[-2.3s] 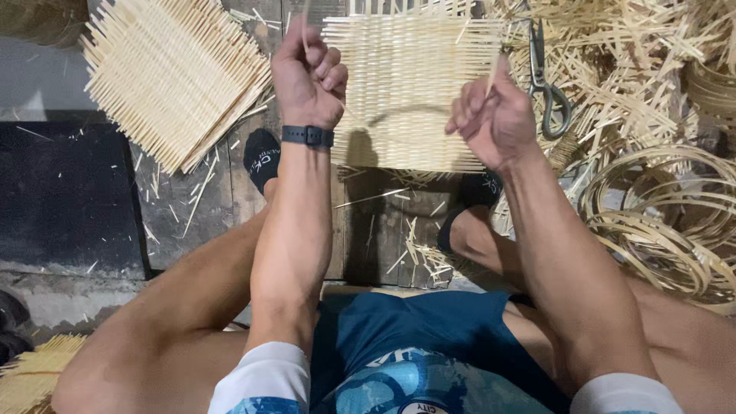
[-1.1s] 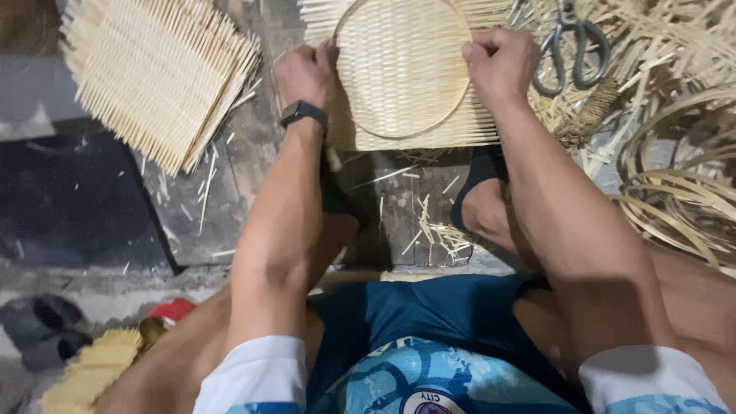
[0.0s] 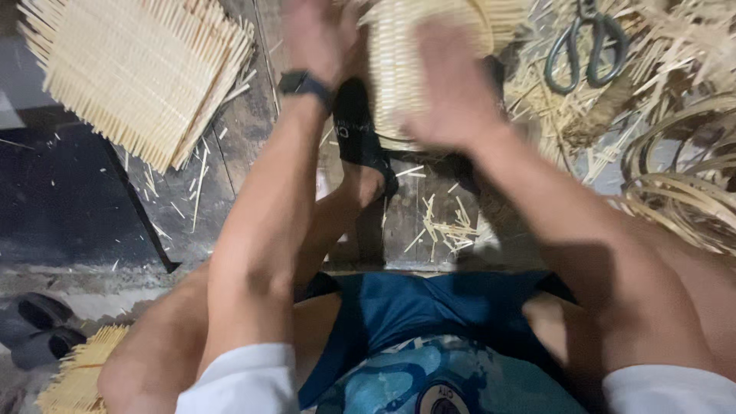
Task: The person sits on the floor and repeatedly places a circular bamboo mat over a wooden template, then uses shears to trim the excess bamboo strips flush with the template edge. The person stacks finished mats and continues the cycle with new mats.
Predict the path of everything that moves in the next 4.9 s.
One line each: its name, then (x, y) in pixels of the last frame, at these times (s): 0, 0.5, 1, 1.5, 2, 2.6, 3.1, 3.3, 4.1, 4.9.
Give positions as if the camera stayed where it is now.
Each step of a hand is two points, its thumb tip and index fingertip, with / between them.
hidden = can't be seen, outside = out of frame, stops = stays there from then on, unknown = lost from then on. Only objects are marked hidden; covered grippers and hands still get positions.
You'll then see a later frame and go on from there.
woven bamboo mat: (423, 63) (436, 41) (440, 34) (419, 42) (444, 34) (445, 46) (446, 47) (432, 59) (428, 60) (432, 72)
thin bamboo hoop: (423, 63) (430, 56) (426, 57) (414, 66) (428, 32) hidden hidden hidden hidden hidden
round wooden template: hidden hidden hidden hidden (427, 38) (418, 57) (423, 57) (416, 67) (419, 59) (420, 70)
large metal shears: (587, 25) (587, 25) (587, 25) (587, 25) (587, 25) (580, 13) (586, 83) (591, 80) (526, 77) (509, 41)
left hand: (340, 17)/outside outside outside outside/(379, 2) outside (423, 102)/(404, 50) (441, 93)/(400, 8) (438, 104)/(425, 12) (435, 110)/(430, 26) (423, 128)/(438, 49)
right hand: (406, 104)/(422, 36) (387, 143)/(386, 81) (394, 103)/(395, 62) outside outside/(722, 8) (546, 66)/(587, 36) (553, 106)/(567, 125) (556, 104)/(563, 117) (517, 100)/(557, 82) (513, 55)/(544, 49)

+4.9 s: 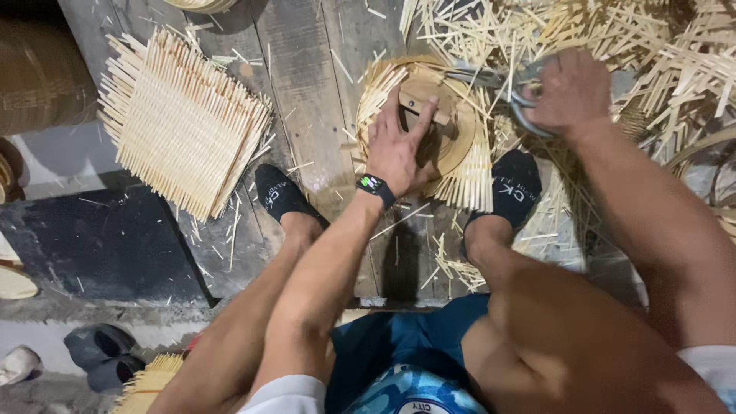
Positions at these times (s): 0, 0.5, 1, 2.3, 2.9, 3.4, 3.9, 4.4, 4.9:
round wooden template: (422, 118) (417, 124) (418, 123) (423, 128) (423, 131) (426, 127) (425, 129) (421, 135) (421, 138)
large metal shears: (508, 83) (494, 80) (493, 80) (502, 77) (487, 91) (481, 80) (498, 83) stops
left hand: (430, 170)/(435, 99) (451, 136)/(410, 90) (444, 164)/(435, 103) (445, 172)/(441, 102) (426, 189)/(453, 122) (459, 142)/(420, 102) (452, 161)/(437, 108) (434, 179)/(449, 131) (439, 177)/(450, 150)
right hand: (519, 92)/(552, 84) (519, 96)/(547, 80) (521, 87)/(538, 80) (519, 93)/(537, 76) (509, 102)/(538, 72) (521, 103)/(544, 86) (523, 96)/(528, 80) (532, 79)/(551, 71) (511, 102)/(534, 69)

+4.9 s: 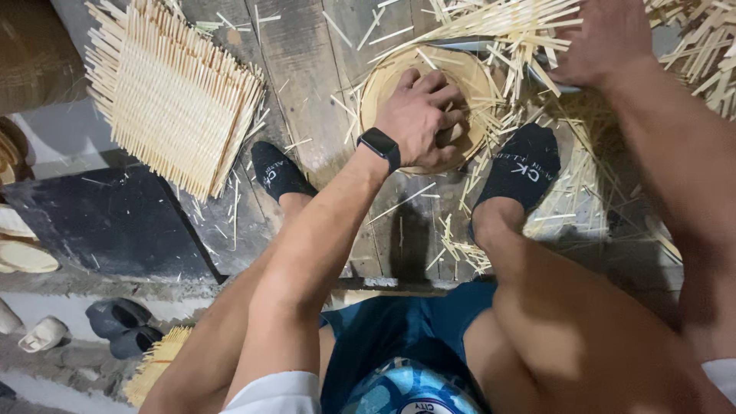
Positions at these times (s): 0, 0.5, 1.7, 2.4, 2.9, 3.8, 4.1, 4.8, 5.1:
woven bamboo mat: (428, 108) (428, 112) (428, 104) (436, 117) (420, 123) (391, 94) (380, 103) (367, 76) (380, 92)
thin bamboo hoop: hidden hidden (428, 104) (436, 117) (420, 123) (391, 94) (380, 103) (367, 76) (380, 92)
round wooden template: (428, 108) (428, 112) (428, 106) (435, 120) (418, 125) (387, 95) (380, 103) (370, 79) (384, 94)
large metal shears: (517, 48) (512, 49) hidden outside stops
left hand: (447, 152)/(460, 122) (444, 140)/(448, 133) (405, 38)/(398, 30) (451, 37)/(437, 30) (350, 119)/(348, 117) (365, 145)/(370, 145) (347, 156)/(345, 141) (282, 97)/(296, 115) (312, 90)/(315, 100)
right hand: (532, 65)/(562, 24) (545, 74)/(566, 31) unknown

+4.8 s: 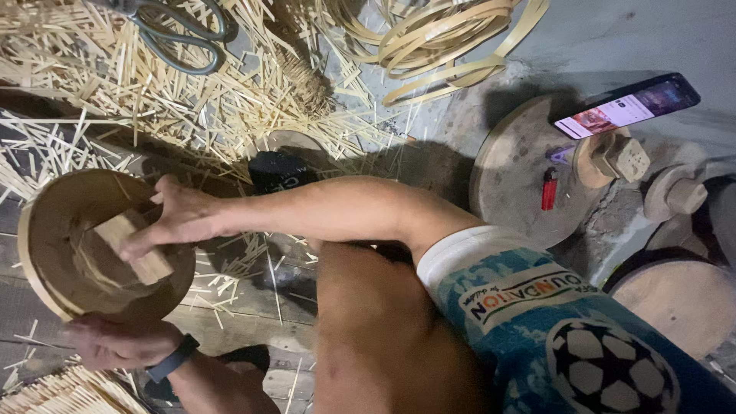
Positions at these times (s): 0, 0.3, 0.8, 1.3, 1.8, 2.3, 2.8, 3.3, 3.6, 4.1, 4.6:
woven bamboo mat: (106, 248) (121, 247) (122, 282) (111, 246) (102, 229) (93, 225) outside outside outside outside outside
thin bamboo hoop: (106, 248) (121, 247) (122, 282) (111, 246) (102, 229) (93, 225) outside outside outside outside outside
round wooden template: (112, 247) (125, 245) (119, 240) (226, 218) (214, 190) (217, 183) (229, 160) (239, 156) (231, 159) (241, 157) (238, 158)
left hand: (76, 332)/(115, 321) (76, 307)/(100, 302) (46, 333)/(52, 319) (158, 209)/(111, 211) (146, 172)/(112, 180) (163, 189)/(136, 184) outside outside outside outside outside
right hand: (131, 257)/(155, 200) (140, 258)/(176, 196) (158, 235)/(157, 203) (258, 202)/(249, 170) (265, 172)/(220, 153) (267, 160)/(228, 147) (279, 137)/(246, 131) (287, 132)/(257, 124) (278, 134)/(250, 123) (284, 132)/(261, 129) (281, 133)/(257, 128)

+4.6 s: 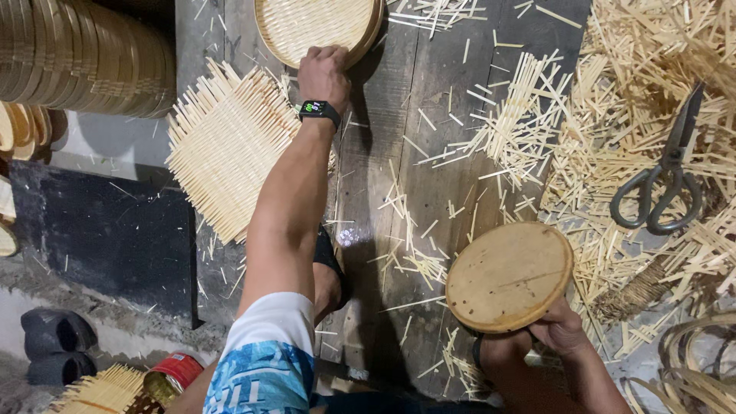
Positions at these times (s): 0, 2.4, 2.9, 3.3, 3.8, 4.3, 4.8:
woven bamboo mat: (315, 16) (354, 49) hidden hidden hidden hidden hidden
thin bamboo hoop: (315, 16) (356, 51) hidden hidden hidden hidden hidden
round wooden template: (509, 277) (463, 233) (463, 233) (463, 233) (471, 219) (457, 193) hidden
woven bamboo mat: (236, 149) (236, 149) (236, 149) (236, 149) (249, 147) (207, 208) (446, 235)
left hand: (336, 65)/(347, 48) (291, 43)/(291, 61) unknown

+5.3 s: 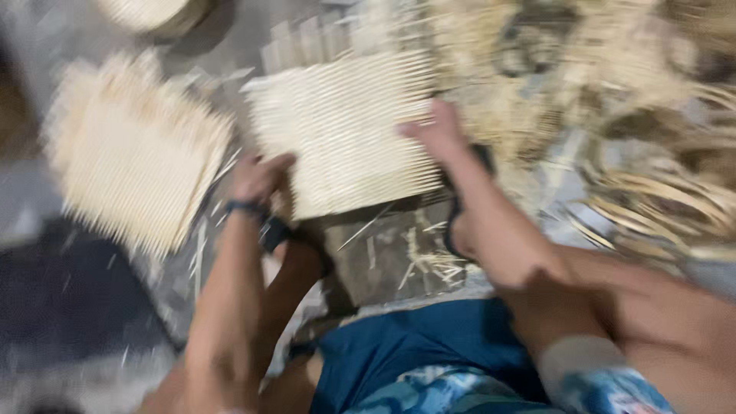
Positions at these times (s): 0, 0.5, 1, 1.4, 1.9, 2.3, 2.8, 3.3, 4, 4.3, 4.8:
thin bamboo hoop: hidden hidden (681, 158) (683, 151) outside (466, 202) (379, 94) (375, 134) (350, 120) stops
left hand: (291, 157)/(264, 155) (248, 161)/(227, 154) (165, 183)/(152, 186) (151, 175)/(141, 173) (152, 116)/(131, 96) (362, 41)/(391, 125) (277, 87)/(309, 77) (286, 87)/(295, 87) (290, 133)/(283, 127) (294, 138)/(284, 135) (293, 134)/(283, 134)
right hand: (399, 129)/(409, 111) (711, 13)/outside (722, 148)/outside outside (573, 276)/(574, 274) (416, 132)/(422, 129) (436, 51)/(423, 39) (435, 53)/(438, 94) (407, 100)/(408, 89) (408, 103)/(410, 94) (408, 100)/(414, 91)

